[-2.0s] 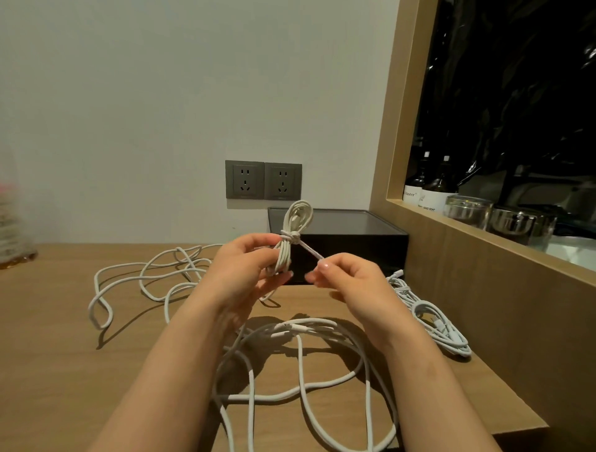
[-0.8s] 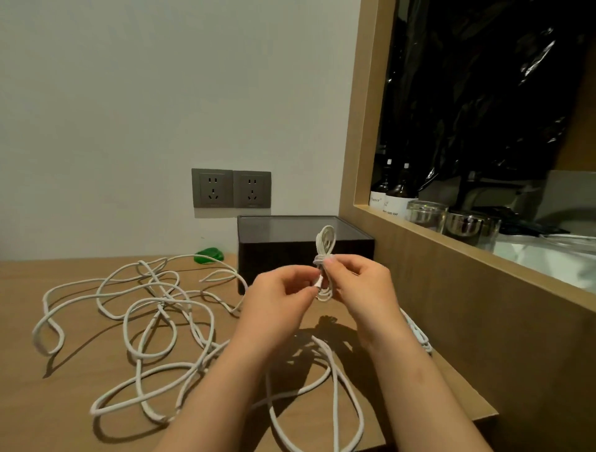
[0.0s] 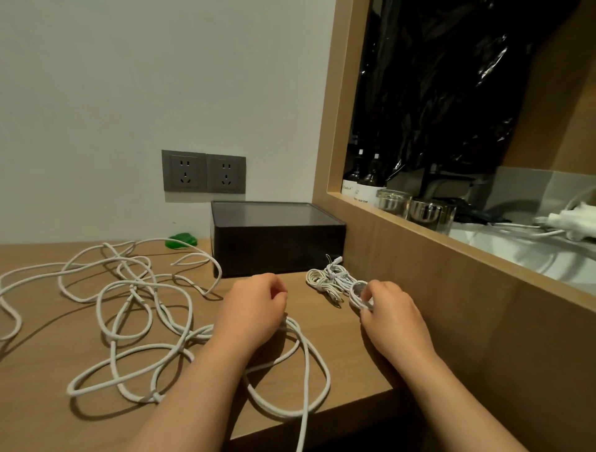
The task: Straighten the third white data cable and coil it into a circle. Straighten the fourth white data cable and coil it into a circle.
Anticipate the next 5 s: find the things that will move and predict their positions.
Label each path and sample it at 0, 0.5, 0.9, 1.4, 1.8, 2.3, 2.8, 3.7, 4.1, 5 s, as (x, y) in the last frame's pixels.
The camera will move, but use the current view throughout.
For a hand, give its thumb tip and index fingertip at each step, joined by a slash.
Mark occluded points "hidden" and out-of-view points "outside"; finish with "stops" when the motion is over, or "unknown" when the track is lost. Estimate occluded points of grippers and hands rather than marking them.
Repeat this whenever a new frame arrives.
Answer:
coiled bluish-white cable: (363, 296) (326, 271) (352, 280) (346, 280) stops
long white data cable: (182, 331) (182, 331) (182, 331) (227, 320) (225, 311) (230, 342) (248, 326) (205, 338) (213, 341) (240, 119)
left hand: (285, 282)/(289, 278) (278, 278)/(283, 275) (269, 262)/(278, 262) (237, 352)/(242, 299) (212, 306)/(219, 279) (223, 299)/(222, 326) (259, 279)/(263, 256) (244, 274)/(246, 270) (185, 408)/(205, 308) (195, 69)/(190, 67)
right hand: (363, 299)/(358, 286) (316, 263)/(320, 255) (307, 279)/(303, 251) (280, 311)/(286, 307) (285, 334)/(304, 303) (320, 321)/(317, 295) (304, 302)/(297, 300) (311, 326)/(319, 337) (310, 315)/(314, 312) (335, 2)/(333, 6)

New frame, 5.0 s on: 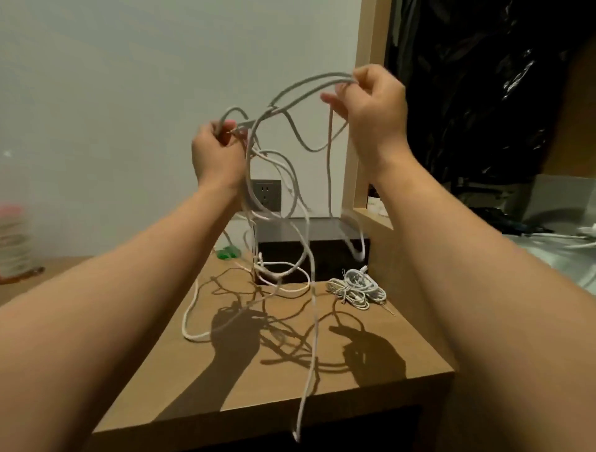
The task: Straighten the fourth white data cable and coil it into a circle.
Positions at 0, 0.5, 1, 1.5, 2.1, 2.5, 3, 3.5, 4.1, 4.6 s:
long white data cable: (275, 172) (279, 294) (256, 293) (264, 295) (277, 302) (273, 300) (270, 301) (264, 299) stops
left hand: (243, 131)/(239, 130) (240, 225)/(251, 238) (214, 220)/(210, 207) (245, 241)/(249, 243) (277, 260)/(281, 271) (246, 222)/(259, 246) (249, 215)/(262, 231) (239, 225)/(263, 226) (229, 219)/(236, 216) (202, 222)/(189, 219)
right hand: (340, 86)/(337, 93) (344, 242)/(336, 244) (283, 269)/(278, 277) (310, 251)/(304, 246) (310, 240)/(307, 244) (303, 236)/(299, 237) (292, 232)/(284, 220) (271, 250)/(263, 249) (272, 253)/(273, 263) (281, 267)/(284, 280)

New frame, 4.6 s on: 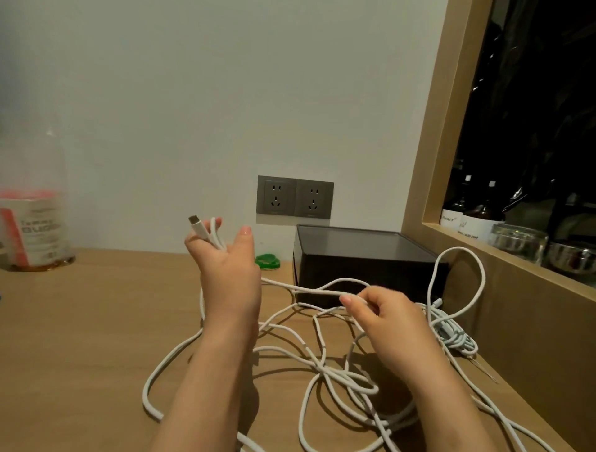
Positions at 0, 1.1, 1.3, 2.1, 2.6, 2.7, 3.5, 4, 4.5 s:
long white data cable: (312, 336) (321, 341) (324, 345) (320, 352) (338, 357) (341, 358) (357, 380) (334, 378) (327, 354)
left hand: (241, 220)/(225, 214) (286, 257)/(260, 219) (275, 238)/(248, 211) (246, 228)/(205, 203) (321, 254)/(309, 249) (364, 287)/(329, 259) (342, 273)/(365, 300) (298, 271)/(331, 282) (283, 255)/(312, 261)
right hand: (338, 290)/(340, 309) (371, 250)/(361, 256) (357, 291)/(358, 264) (328, 311)/(317, 309) (344, 288)/(358, 285) (354, 285)/(365, 283) (379, 304)/(380, 317) (371, 338)/(366, 313) (361, 319)/(362, 299)

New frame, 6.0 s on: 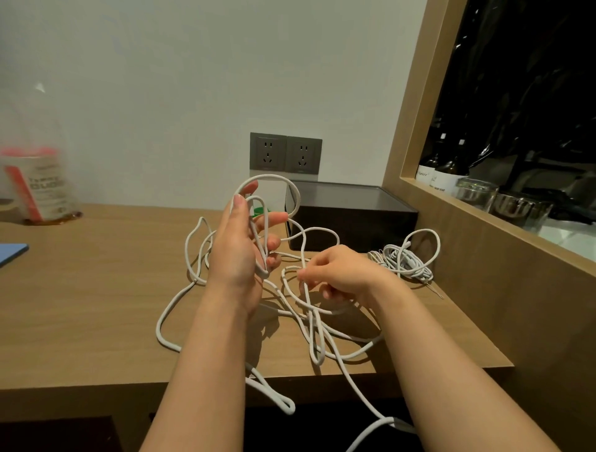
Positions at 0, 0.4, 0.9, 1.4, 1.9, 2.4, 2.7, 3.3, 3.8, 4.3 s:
long white data cable: (293, 280) (297, 251) (312, 244) (313, 242) (310, 247) (304, 260) (301, 257) (306, 255) (321, 251) (307, 240)
left hand: (238, 192)/(266, 181) (258, 199)/(276, 187) (315, 236)/(292, 210) (266, 251)/(261, 237) (245, 237)/(253, 225) (280, 244)/(288, 239) (270, 230)/(266, 229) (274, 225)/(271, 224) (337, 246)/(334, 255) (298, 192)/(327, 206)
right hand: (297, 269)/(297, 280) (328, 186)/(324, 187) (346, 190)/(343, 196) (452, 157)/(448, 157) (414, 215)/(407, 199) (402, 201)/(396, 192) (385, 226)/(377, 220) (348, 225)/(362, 186) (367, 204)/(367, 204) (356, 206)/(359, 210)

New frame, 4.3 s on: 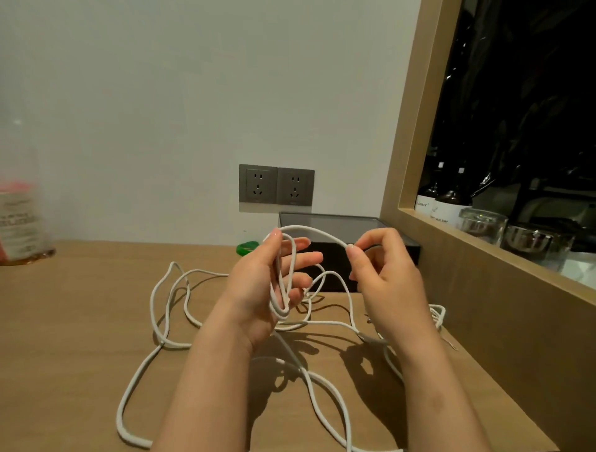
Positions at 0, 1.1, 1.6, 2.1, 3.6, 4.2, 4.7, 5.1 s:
long white data cable: (291, 284) (267, 295) (262, 308) (287, 303) (269, 279) (261, 295) (269, 298) (291, 309)
left hand: (280, 228)/(314, 243) (169, 204)/(163, 215) (155, 220)/(143, 210) (275, 243)/(283, 254) (231, 228)/(269, 228) (172, 217)/(150, 228) (237, 232)/(210, 230) (277, 250)/(271, 256)
right hand: (346, 243)/(350, 248) (315, 269)/(307, 274) (314, 307)/(309, 308) (323, 258)/(320, 257) (300, 282)/(290, 280) (307, 293)/(306, 300) (318, 265)/(316, 267) (339, 252)/(337, 261)

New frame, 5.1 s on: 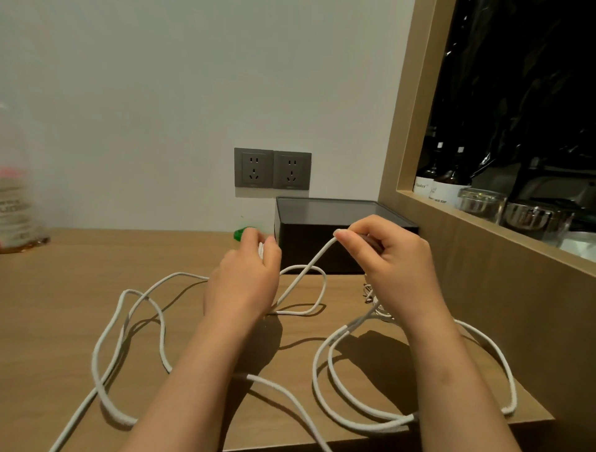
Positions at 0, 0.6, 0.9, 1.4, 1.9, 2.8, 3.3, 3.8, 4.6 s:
long white data cable: (289, 289) (295, 289) (299, 277) (293, 256) (308, 261) (292, 258) (290, 263) (275, 250) (227, 264)
left hand: (273, 231)/(268, 238) (300, 230)/(283, 230) (330, 299)/(301, 237) (320, 254)/(320, 235) (318, 270)/(326, 255) (333, 250)/(333, 229) (317, 240)/(323, 241) (264, 200)/(293, 221) (180, 213)/(178, 216)
right hand: (336, 230)/(334, 239) (344, 229)/(334, 240) (335, 227)/(329, 237) (351, 216)/(343, 226) (349, 213)/(348, 221) (339, 222)/(343, 232) (330, 231)/(329, 233) (320, 239)/(315, 238) (266, 308)/(255, 305)

